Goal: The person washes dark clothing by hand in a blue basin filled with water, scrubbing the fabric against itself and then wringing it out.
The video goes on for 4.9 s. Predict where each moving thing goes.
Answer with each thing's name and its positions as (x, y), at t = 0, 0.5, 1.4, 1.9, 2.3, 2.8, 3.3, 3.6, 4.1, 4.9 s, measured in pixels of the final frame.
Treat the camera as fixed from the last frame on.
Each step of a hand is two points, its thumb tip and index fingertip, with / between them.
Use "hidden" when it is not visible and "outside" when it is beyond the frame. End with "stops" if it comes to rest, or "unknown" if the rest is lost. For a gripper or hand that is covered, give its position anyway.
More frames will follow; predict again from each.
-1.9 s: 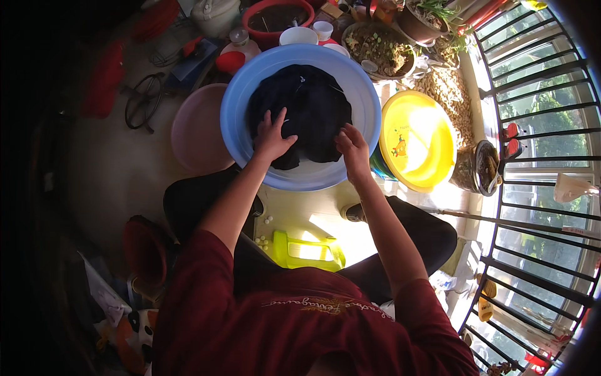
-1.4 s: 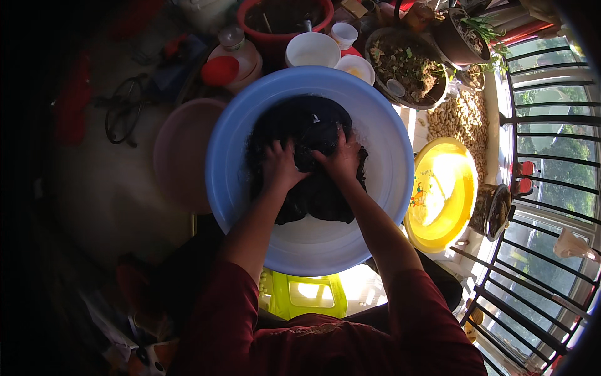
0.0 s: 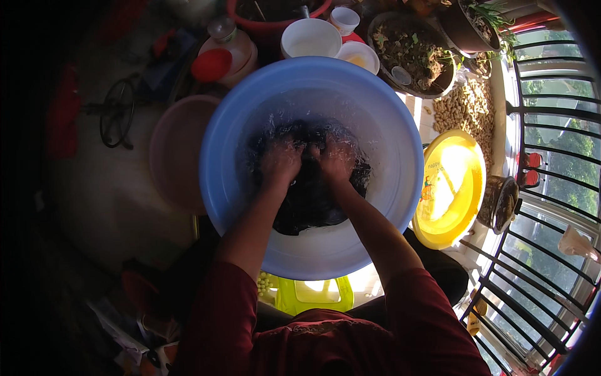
dark garment with white piping: (308, 177) (313, 176) (308, 173) (310, 173) (316, 190) (311, 178) (314, 174) (313, 186) (319, 170) (319, 165)
left hand: (302, 149)/(290, 145) (283, 135)/(287, 131) (300, 167)/(290, 141) (300, 131)/(290, 121) (292, 197)/(279, 196) (302, 195)/(304, 145) (293, 165)/(300, 132) (275, 184)/(279, 177) (311, 200)/(302, 153) (299, 183)/(308, 148)
right hand: (312, 147)/(330, 135) (313, 146)/(322, 147) (308, 164)/(324, 141) (313, 129)/(324, 129) (344, 197)/(350, 178) (307, 169)/(319, 140) (319, 123)/(326, 126) (324, 179)/(339, 184) (319, 173)/(336, 146) (310, 159)/(313, 146)

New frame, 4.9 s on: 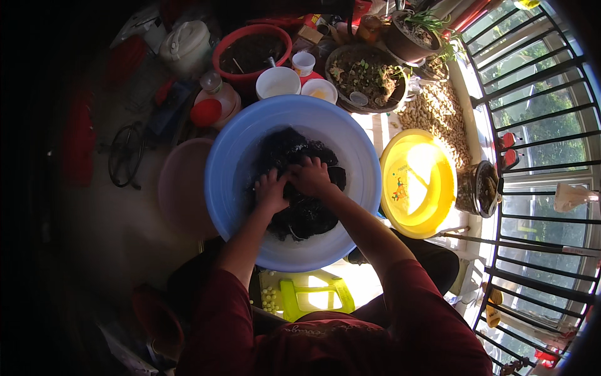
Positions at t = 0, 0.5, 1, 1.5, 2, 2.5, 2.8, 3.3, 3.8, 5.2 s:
dark garment with white piping: (299, 183) (299, 198) (299, 198) (299, 198) (299, 198) (299, 198) (299, 198) (299, 198) (299, 198) (287, 184)
round washing machine door: hidden outside outside outside outside (496, 358) (490, 351) outside outside hidden
left hand: (285, 202)/(288, 172) (291, 165)/(289, 143) (212, 166)/(232, 139) (222, 142)/(226, 131) (240, 132)/(241, 125) (204, 149)/(206, 142) (233, 172)/(236, 162) (257, 186)/(257, 178) (265, 185)/(265, 177) (253, 178)/(239, 169)
right hand: (290, 179)/(291, 169) (295, 162)/(287, 162) (292, 170)/(292, 143) outside (457, 372)/outside (499, 311)/(505, 318) (495, 319)/(500, 323) outside outside (299, 164)/(315, 136)

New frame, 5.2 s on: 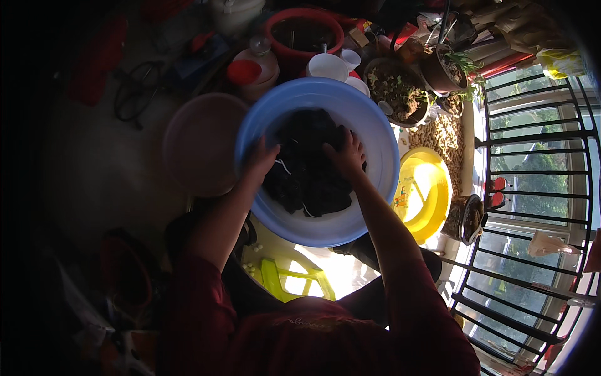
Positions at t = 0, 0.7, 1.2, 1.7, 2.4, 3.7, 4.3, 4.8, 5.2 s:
dark garment with white piping: (308, 162) (314, 172) (316, 171) (312, 175) (319, 175) (320, 167) (301, 174) (305, 173) (316, 169)
left hand: (279, 146)/(264, 133) (298, 143)/(284, 143) (298, 183)/(307, 158) (304, 141)/(295, 134) (311, 169)/(306, 140) (324, 169)/(312, 147) (288, 152)/(285, 145) (308, 128)/(298, 129) (295, 146)/(294, 143)
right hand: (326, 147)/(347, 128) (318, 198)/(317, 197) (315, 167)/(331, 153) (332, 129)/(335, 143) (346, 182)/(346, 178) (292, 216)/(293, 210) (319, 152)/(328, 150) (322, 149)/(321, 152) (334, 132)/(330, 134)

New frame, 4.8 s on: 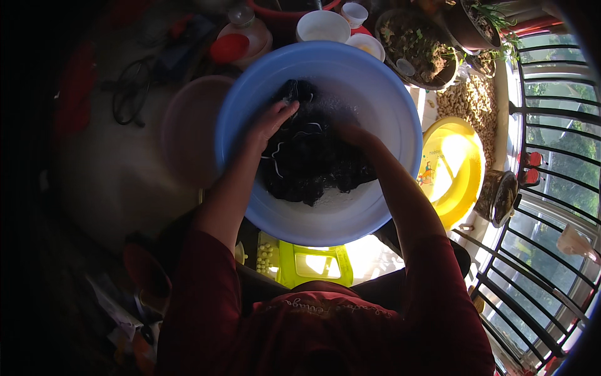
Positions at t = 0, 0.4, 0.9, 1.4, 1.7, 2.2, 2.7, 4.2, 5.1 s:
dark garment with white piping: (310, 152) (315, 155) (307, 150) (313, 140) (309, 142) (332, 146) (338, 149) (338, 156) (313, 159)
left hand: (300, 106)/(293, 104) (287, 130)/(289, 124) (261, 125)/(251, 119) (298, 142)/(298, 101) (279, 147)/(270, 111) (296, 174)/(284, 146) (336, 166)/(330, 129) (256, 58)/(285, 65) (323, 218)/(338, 206)
right hand: (327, 122)/(328, 124) (323, 115)/(324, 112) (316, 103)/(322, 91) (289, 190)/(305, 160) (344, 161)/(334, 153) (421, 142)/(407, 113) (424, 116)/(399, 98) (432, 102)/(422, 97) (350, 167)/(342, 161)

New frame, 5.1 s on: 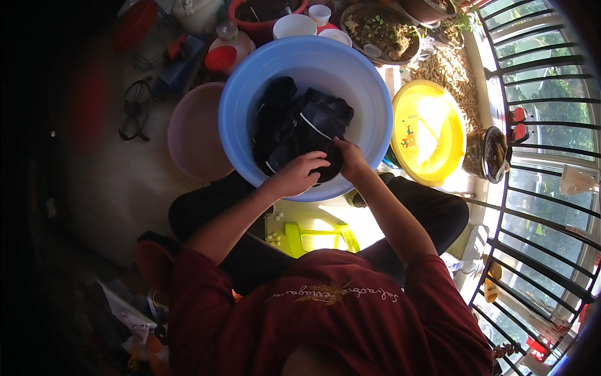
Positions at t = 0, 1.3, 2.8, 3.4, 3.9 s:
dark garment with white piping: (302, 130) (305, 129) (299, 130) (303, 129) (306, 115)
left hand: (317, 176)/(328, 164) (275, 145)/(270, 141) (290, 104)/(302, 103) (290, 119)/(275, 112) (283, 138)/(284, 116)
right hand: (336, 135)/(330, 134) (294, 181)/(292, 167) (311, 138)/(317, 122) (338, 115)/(332, 120) (338, 70)/(336, 75)

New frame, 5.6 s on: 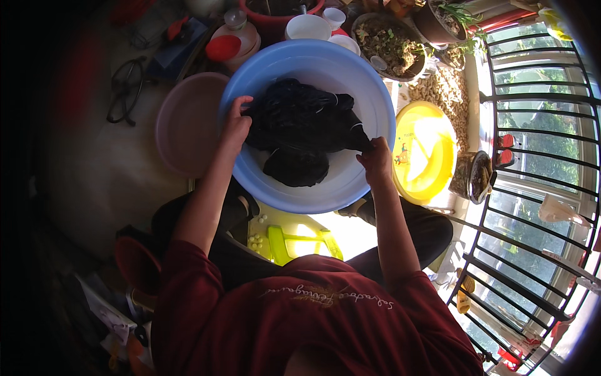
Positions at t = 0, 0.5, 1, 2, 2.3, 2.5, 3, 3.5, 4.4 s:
dark garment with white piping: (300, 124) (302, 128) (303, 127) (324, 123) (302, 113) (295, 120) (302, 140) stops
left hand: (247, 121)/(250, 99) (288, 132)/(289, 109) (295, 136)/(289, 122) (283, 101)/(290, 99) (259, 72)/(268, 56) (253, 68)/(256, 53) (310, 109)/(311, 98) (318, 209)/(327, 185) (298, 164)/(290, 158)
right hand: (366, 143)/(366, 143) (319, 165)/(313, 156) (319, 135)/(331, 140) (413, 85)/(389, 84) (365, 110)/(358, 109) (346, 144)/(364, 114) (312, 124)/(312, 127) (372, 133)/(350, 125) (355, 150)/(355, 142)

